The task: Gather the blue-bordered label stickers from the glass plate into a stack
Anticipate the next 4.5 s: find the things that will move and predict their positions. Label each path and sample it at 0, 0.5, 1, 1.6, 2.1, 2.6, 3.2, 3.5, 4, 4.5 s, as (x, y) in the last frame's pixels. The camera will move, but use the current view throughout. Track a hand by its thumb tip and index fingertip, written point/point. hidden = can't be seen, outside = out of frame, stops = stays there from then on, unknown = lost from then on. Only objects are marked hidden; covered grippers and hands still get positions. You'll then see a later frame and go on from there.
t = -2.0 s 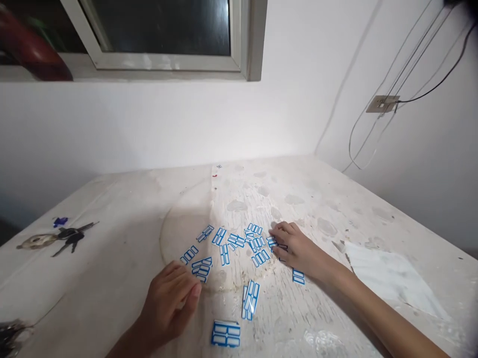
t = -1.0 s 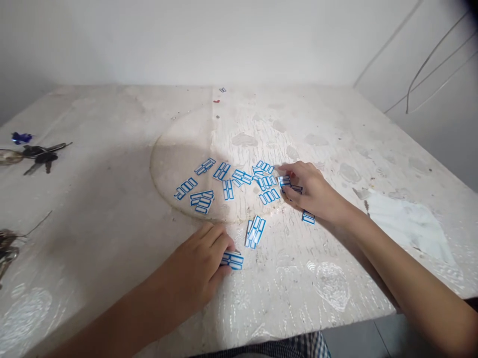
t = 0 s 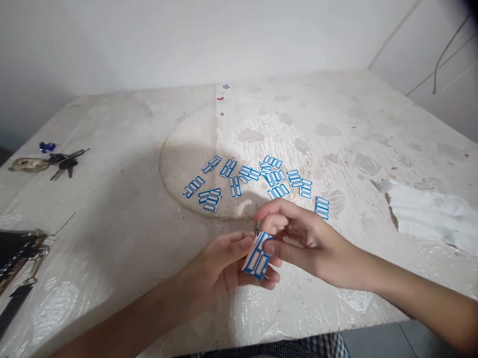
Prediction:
stack of blue-bordered label stickers: (258, 256) (257, 254) (256, 247) (257, 247) (263, 264) (222, 243) (223, 239) (225, 237) (227, 239) (235, 247)
blue-bordered label sheet: (264, 225) (264, 225) (264, 225) (264, 225) (264, 225) (264, 225) (261, 226) (288, 213) (333, 191) (264, 211)
blue-bordered label sheet: (322, 207) (322, 207) (322, 207) (322, 207) (322, 207) (322, 207) (322, 207) (322, 207) (319, 206) (251, 237)
left hand: (261, 243)/(274, 252) (256, 243)/(270, 247) (255, 238)/(262, 244) (256, 244)/(262, 244) (265, 284)/(281, 261) (231, 263)/(231, 255) (231, 254)/(233, 247) (233, 249)/(238, 241) (241, 249)/(245, 242) (227, 217)/(256, 237)
right hand: (265, 245)/(256, 227) (262, 244)/(252, 239) (257, 265)/(242, 221) (258, 279)/(246, 207) (267, 263)/(246, 256) (269, 228)/(264, 213) (270, 234)/(264, 221) (325, 205)/(325, 197) (319, 199)/(319, 200) (253, 222)/(246, 221)

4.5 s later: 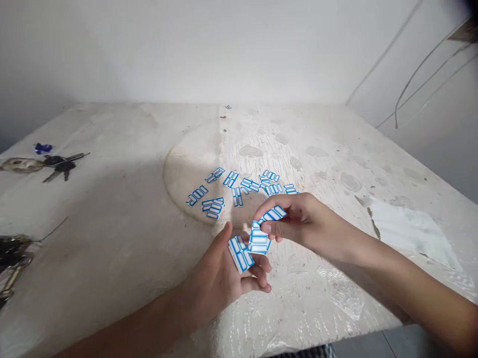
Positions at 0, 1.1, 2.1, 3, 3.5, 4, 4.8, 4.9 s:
stack of blue-bordered label stickers: (240, 254) (239, 264) (242, 266) (244, 250) (251, 254) (250, 249) stops
blue-bordered label sheet: (273, 215) (248, 236) (248, 249) hidden hidden hidden hidden hidden
blue-bordered label sheet: (259, 240) (238, 259) hidden hidden hidden hidden hidden hidden
left hand: (233, 224)/(261, 242) (267, 299)/(253, 276) (270, 310)/(255, 284) (242, 237)/(267, 266) (252, 244)/(264, 276) (253, 243)/(271, 254) (254, 242)/(270, 240) (254, 242)/(269, 243)
right hand: (260, 226)/(254, 226) (249, 246)/(243, 248) (253, 258)/(231, 252) (253, 240)/(239, 233) (252, 242)/(238, 230) (247, 268)/(232, 226) (248, 258)/(235, 218) (248, 262)/(235, 218)

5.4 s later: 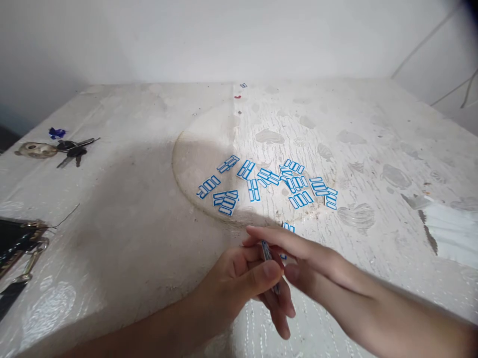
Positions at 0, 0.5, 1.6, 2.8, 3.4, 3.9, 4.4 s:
stack of blue-bordered label stickers: (270, 265) (276, 266) (251, 249) (248, 247) (267, 264) stops
blue-bordered label sheet: (228, 164) (228, 164) (228, 164) (241, 170) (269, 253) hidden hidden
left hand: (279, 260)/(287, 287) (271, 242)/(307, 316) (255, 256)/(266, 258) (250, 249)/(263, 255) (267, 246)/(285, 266) (274, 269)/(283, 279) (274, 270)/(285, 270)
right hand: (281, 270)/(251, 229) (281, 259)/(268, 253) (260, 181)/(254, 178) (258, 174)/(250, 170) (272, 246)/(263, 250) (271, 252)/(259, 259) (279, 248)/(278, 257)

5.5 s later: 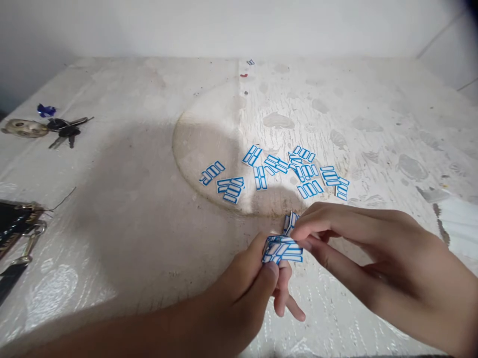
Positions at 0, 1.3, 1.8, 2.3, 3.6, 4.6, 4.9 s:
stack of blue-bordered label stickers: (279, 251) (267, 245) (269, 243) (266, 242) (236, 220) (261, 236) (261, 235)
blue-bordered label sheet: (212, 173) (212, 173) (212, 173) (212, 173) (253, 153) (285, 234) (282, 236)
left hand: (277, 255)/(288, 280) (283, 249)/(291, 267) (273, 246)/(285, 250) (277, 249)/(288, 249) (245, 230)/(255, 220) (269, 279)/(285, 238) (276, 256)/(287, 241)
right hand: (310, 248)/(293, 256) (271, 242)/(266, 230) (292, 317)/(282, 328) unknown

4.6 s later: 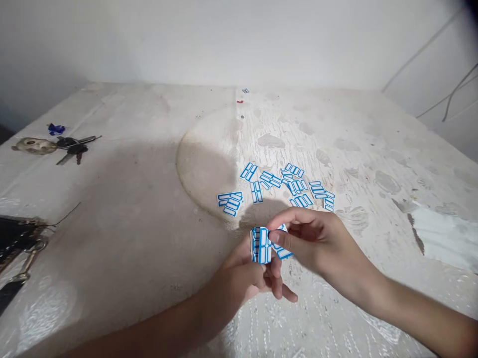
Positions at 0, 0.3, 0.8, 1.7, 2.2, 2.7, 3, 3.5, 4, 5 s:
stack of blue-bordered label stickers: (260, 246) (261, 244) (259, 244) (262, 252) (264, 252) (267, 253) (264, 254) (263, 251) (269, 242) (258, 238)
blue-bordered label sheet: (282, 244) (280, 245) (282, 244) (263, 251) (265, 252) hidden hidden hidden hidden hidden
left hand: (269, 285)/(282, 247) (274, 264)/(284, 250) (270, 256)/(275, 260) (257, 234)/(290, 257) (265, 238)/(291, 260) (270, 255)/(286, 262) (265, 250)/(285, 258) (267, 250)/(278, 256) (278, 251)/(278, 253) (269, 241)/(265, 251)
right hand: (271, 232)/(272, 236) (267, 232)/(266, 228) (275, 234)/(273, 238) (273, 241)/(264, 245) (272, 242)/(262, 246) (285, 222)/(277, 232) (280, 234)/(282, 253) (269, 254)/(270, 252) (281, 250)/(277, 250) (277, 246)/(271, 246)

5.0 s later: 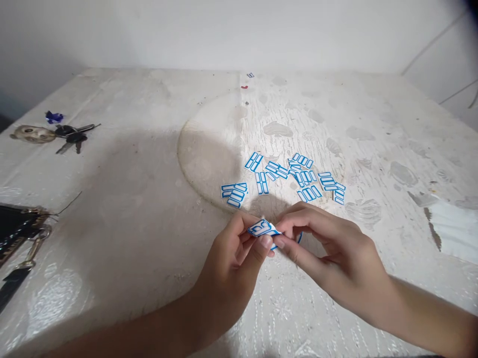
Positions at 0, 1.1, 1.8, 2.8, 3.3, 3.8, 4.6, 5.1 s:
stack of blue-bordered label stickers: (264, 230) (266, 238) (269, 236) (269, 235) (270, 239) (266, 236) (273, 240) (272, 239)
left hand: (275, 233)/(271, 244) (271, 246)/(274, 244) (275, 243)/(277, 249) (286, 240)/(280, 248) (281, 238)/(278, 246) (274, 239)/(276, 245) (263, 249)/(275, 244) (271, 249)/(278, 245)
right hand: (283, 239)/(278, 239) (283, 248)/(280, 246) (280, 253)/(282, 259) (287, 247)/(287, 252) (290, 238)/(286, 240) (282, 247)/(281, 243) (286, 247)/(286, 247) (295, 245)/(296, 246)

